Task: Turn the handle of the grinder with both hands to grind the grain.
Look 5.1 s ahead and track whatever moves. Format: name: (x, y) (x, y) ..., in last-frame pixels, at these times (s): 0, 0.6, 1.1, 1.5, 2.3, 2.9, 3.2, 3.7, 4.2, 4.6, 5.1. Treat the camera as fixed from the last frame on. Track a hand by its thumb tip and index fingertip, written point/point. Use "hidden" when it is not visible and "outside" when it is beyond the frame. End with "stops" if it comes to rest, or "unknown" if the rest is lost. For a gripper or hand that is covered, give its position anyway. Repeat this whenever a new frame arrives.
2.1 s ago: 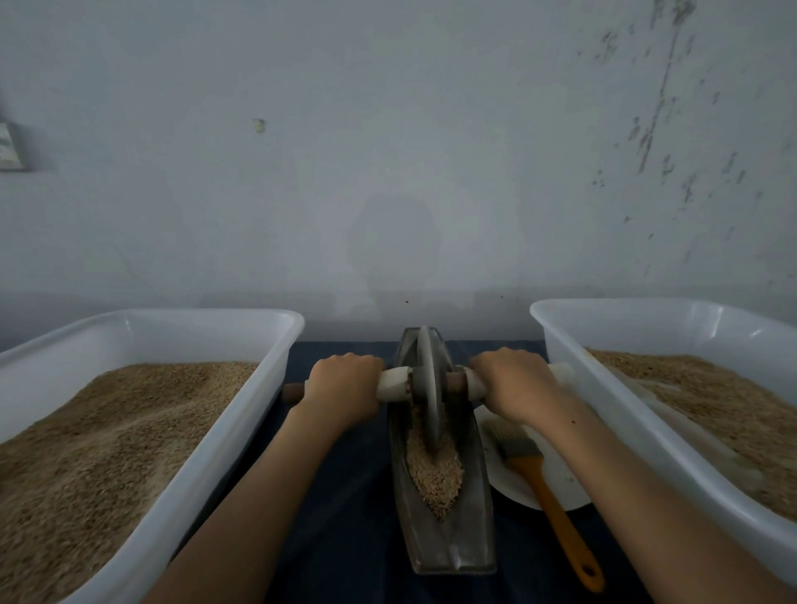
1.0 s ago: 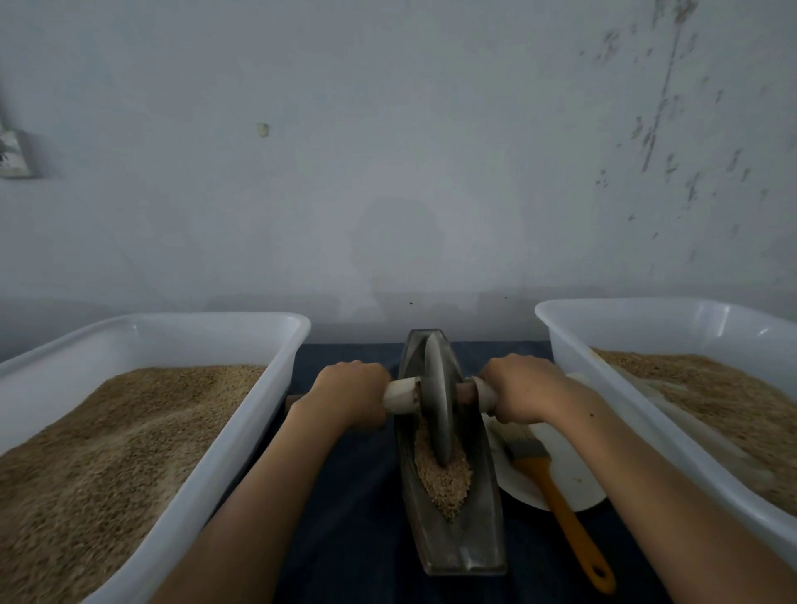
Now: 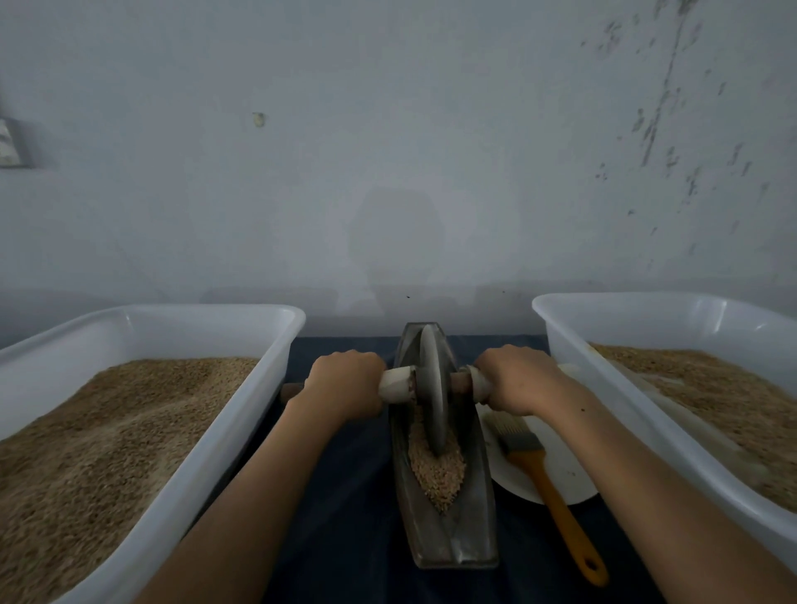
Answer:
left hand: (376, 397)/(377, 375) (374, 406)/(378, 381) (379, 385)/(380, 367) (378, 406)/(380, 380) (375, 404)/(379, 377) (379, 378)/(377, 361) (375, 410)/(379, 381) (378, 380)/(377, 364) (376, 397)/(378, 374) (378, 385)/(378, 366) (378, 386)/(380, 368)
right hand: (487, 388)/(480, 387) (486, 395)/(481, 392) (472, 377)/(470, 373) (481, 389)/(473, 386) (487, 395)/(476, 388) (470, 372)/(468, 366) (490, 402)/(482, 395) (473, 378)/(470, 369) (486, 385)/(479, 383) (480, 377)/(473, 370) (481, 381)/(476, 377)

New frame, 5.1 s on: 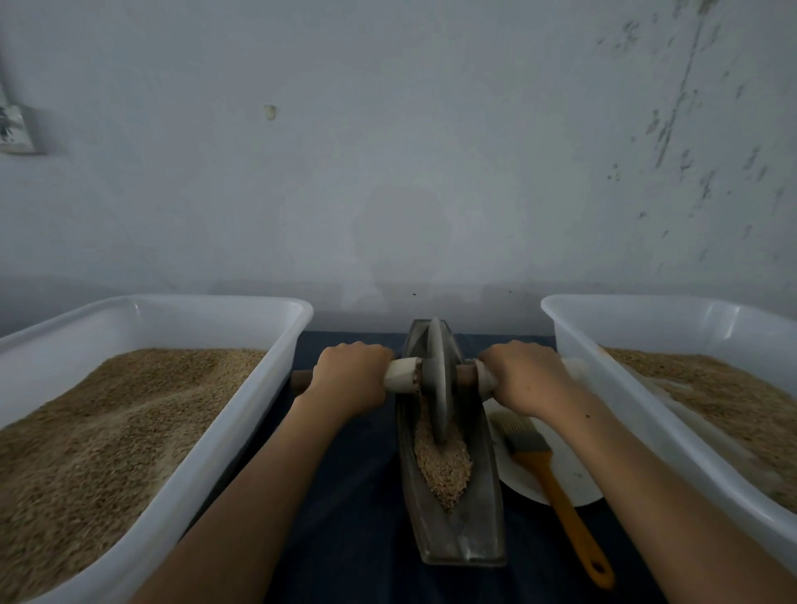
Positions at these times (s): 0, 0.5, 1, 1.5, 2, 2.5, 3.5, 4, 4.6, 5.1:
left hand: (384, 382)/(386, 363) (381, 397)/(387, 373) (385, 375)/(384, 359) (380, 400)/(385, 372) (384, 371)/(383, 356) (379, 401)/(385, 374) (381, 375)/(383, 358) (377, 394)/(382, 369) (382, 377)/(382, 357) (380, 395)/(384, 368)
right hand: (488, 380)/(483, 376) (492, 392)/(485, 387) (476, 372)/(477, 365) (492, 402)/(484, 390) (474, 370)/(471, 360) (495, 399)/(488, 393) (489, 377)/(477, 372) (492, 386)/(481, 382) (480, 371)/(472, 362) (492, 389)/(482, 383)

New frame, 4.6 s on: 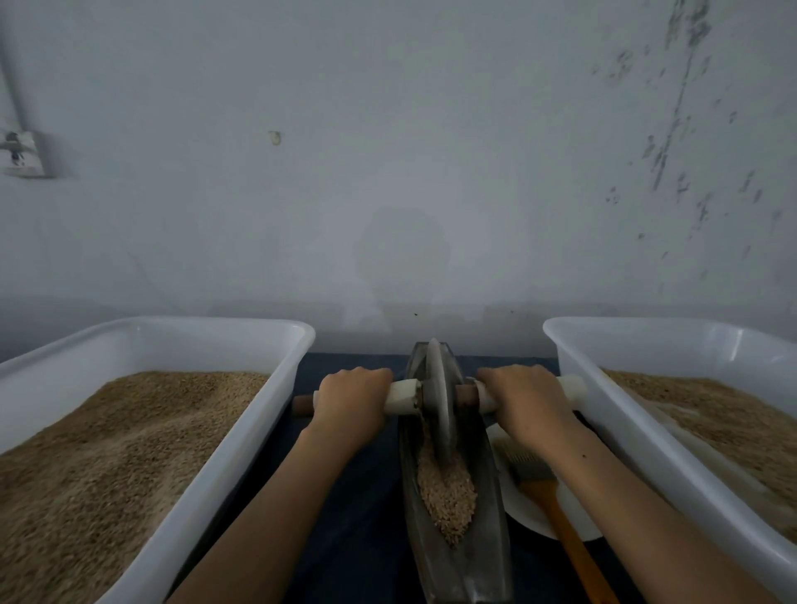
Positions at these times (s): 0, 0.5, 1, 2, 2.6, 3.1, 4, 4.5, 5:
metal grinding wheel with axle handles: (440, 396) (443, 407) (440, 402) (442, 404) (438, 394) (443, 413) (443, 408) (441, 404) (443, 396)
left hand: (384, 402)/(384, 382) (382, 421)/(386, 392) (381, 411)/(384, 388) (379, 411)/(384, 387) (384, 403)/(386, 380) (379, 430)/(386, 401) (381, 415)/(387, 391) (381, 413)/(385, 390) (384, 398)/(384, 381)
right hand: (483, 396)/(475, 387) (496, 415)/(486, 409) (489, 404)/(479, 395) (490, 407)/(479, 400) (481, 399)/(475, 388) (499, 429)/(491, 422) (496, 416)/(490, 413) (488, 413)/(481, 405) (490, 404)/(483, 398)

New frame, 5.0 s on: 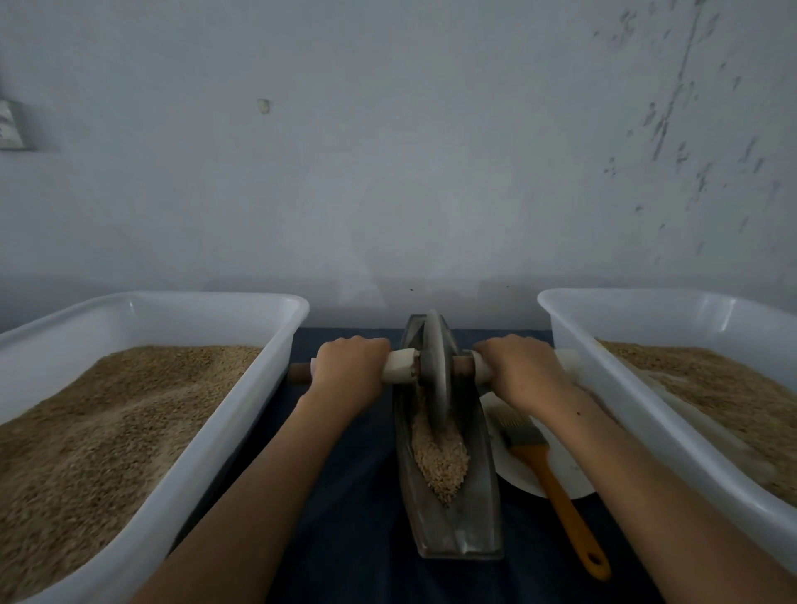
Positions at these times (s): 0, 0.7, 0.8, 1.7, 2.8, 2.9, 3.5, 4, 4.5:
metal grinding wheel with axle handles: (437, 366) (439, 379) (439, 372) (436, 363) (435, 364) (436, 370) (433, 364) (439, 382) (435, 365)
left hand: (379, 368)/(379, 353) (377, 395)/(379, 370) (378, 379)/(380, 361) (379, 360)/(381, 349) (381, 367)/(380, 352) (380, 378)/(380, 358) (383, 369)/(383, 354) (381, 405)/(387, 375) (383, 368)/(385, 352)
right hand: (484, 373)/(477, 367) (488, 393)/(490, 389) (486, 377)/(482, 378) (473, 370)/(472, 358) (476, 369)/(472, 359) (483, 376)/(476, 370) (472, 365)/(470, 359) (493, 403)/(489, 391) (475, 371)/(475, 367)

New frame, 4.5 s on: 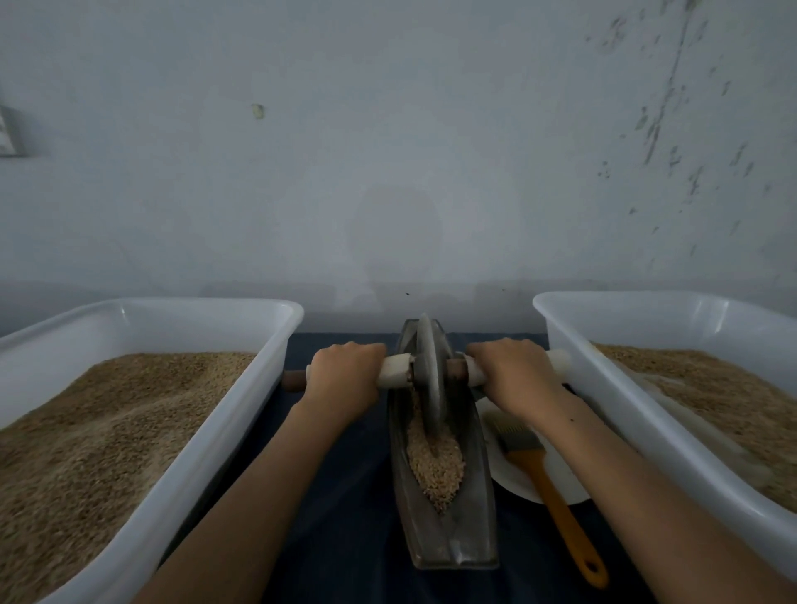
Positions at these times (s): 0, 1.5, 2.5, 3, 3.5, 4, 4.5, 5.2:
left hand: (378, 373)/(380, 357) (374, 381)/(375, 362) (371, 377)/(375, 361) (371, 399)/(377, 372) (372, 384)/(376, 365) (375, 375)/(378, 358) (373, 400)/(379, 374) (376, 384)/(380, 363)
right hand: (471, 375)/(471, 371) (476, 379)/(470, 378) (479, 379)/(466, 367) (484, 393)/(482, 392) (477, 383)/(467, 378) (479, 378)/(469, 376) (484, 395)/(483, 395) (478, 380)/(470, 380)

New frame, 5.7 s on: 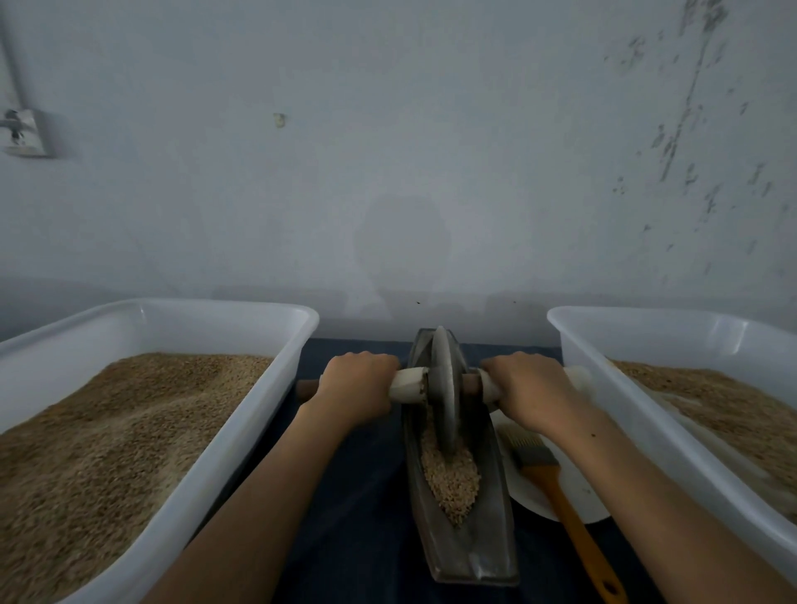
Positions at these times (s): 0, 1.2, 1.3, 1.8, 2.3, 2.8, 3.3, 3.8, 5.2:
left hand: (390, 391)/(394, 371) (390, 392)/(393, 372) (387, 404)/(393, 379) (393, 383)/(394, 364) (382, 404)/(390, 377) (387, 375)/(392, 357) (373, 412)/(379, 383) (371, 406)/(380, 379) (384, 384)/(384, 364)
right hand: (489, 388)/(484, 384) (488, 390)/(482, 385) (496, 402)/(488, 395) (487, 389)/(480, 378) (503, 430)/(501, 419) (488, 397)/(483, 392) (500, 406)/(489, 393) (496, 394)/(485, 383) (484, 387)/(476, 375)

